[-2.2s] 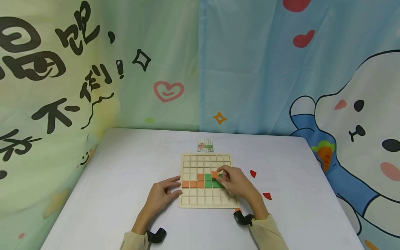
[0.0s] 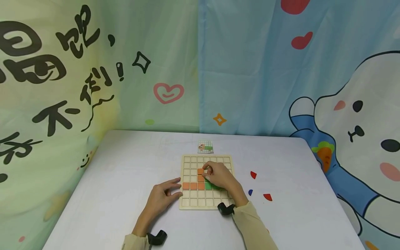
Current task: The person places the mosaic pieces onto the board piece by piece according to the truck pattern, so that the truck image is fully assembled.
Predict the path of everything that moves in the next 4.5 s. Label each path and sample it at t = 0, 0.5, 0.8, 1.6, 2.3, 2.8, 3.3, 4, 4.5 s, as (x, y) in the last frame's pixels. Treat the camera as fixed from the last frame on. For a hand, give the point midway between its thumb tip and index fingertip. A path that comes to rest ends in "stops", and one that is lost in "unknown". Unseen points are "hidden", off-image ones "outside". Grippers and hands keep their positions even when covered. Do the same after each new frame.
red quarter-circle tile: (253, 174) (253, 174) (253, 174) (253, 174) (253, 174) (253, 175) (253, 175) (248, 173) (238, 172)
right hand: (207, 170) (207, 170) (207, 171) (235, 168) (257, 172) (256, 174) (256, 174) (252, 172) (243, 171)

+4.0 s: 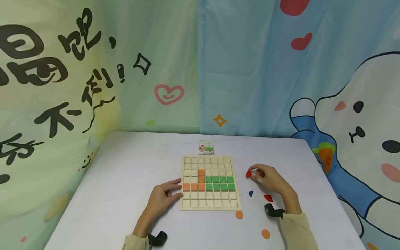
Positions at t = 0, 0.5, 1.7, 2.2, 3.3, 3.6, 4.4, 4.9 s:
red quarter-circle tile: (249, 174) (239, 173) (211, 174) (201, 173) (194, 173) stops
right hand: (253, 173) (243, 172) (217, 173) (207, 172) (200, 172) (200, 171) (218, 178) (242, 186)

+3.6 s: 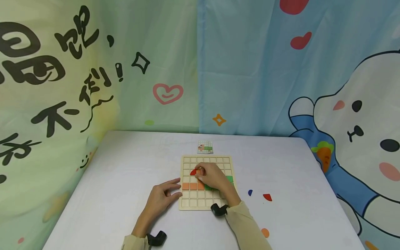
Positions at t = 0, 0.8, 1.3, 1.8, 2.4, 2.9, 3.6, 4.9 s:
right hand: (200, 171) (217, 178) (241, 186) (263, 192) (270, 196) (268, 197) stops

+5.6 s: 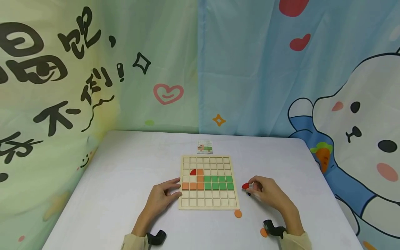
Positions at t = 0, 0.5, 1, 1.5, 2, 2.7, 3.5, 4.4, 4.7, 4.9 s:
red quarter-circle tile: (246, 186) (232, 178) (218, 176) (207, 177) (196, 180) (188, 180) stops
right hand: (250, 186) (237, 179) (224, 177) (212, 178) (202, 179) (194, 178) (192, 178) (193, 178) (198, 176) (206, 176)

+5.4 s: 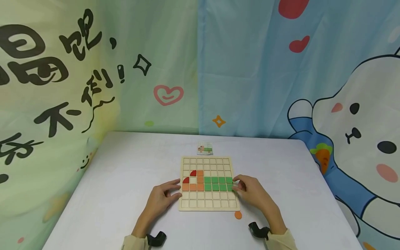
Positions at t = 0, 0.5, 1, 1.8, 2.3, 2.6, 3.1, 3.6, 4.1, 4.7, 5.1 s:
blue semicircle tile: (250, 193) (250, 193) (249, 195) (248, 196) (246, 193) (240, 190) (226, 187) (214, 185) (204, 184) (196, 181) (194, 181)
right hand: (236, 183) (251, 192) (254, 194) (253, 195) (251, 192) (244, 189) (231, 186) (219, 185) (210, 184) (202, 181) (200, 180)

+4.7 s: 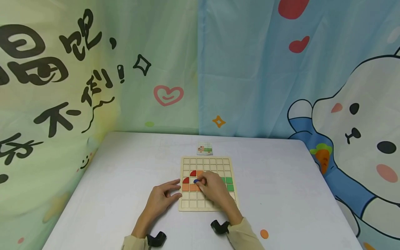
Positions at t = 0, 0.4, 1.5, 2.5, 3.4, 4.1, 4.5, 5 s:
right hand: (202, 182) (200, 181) (199, 180) (229, 198) (243, 215) stops

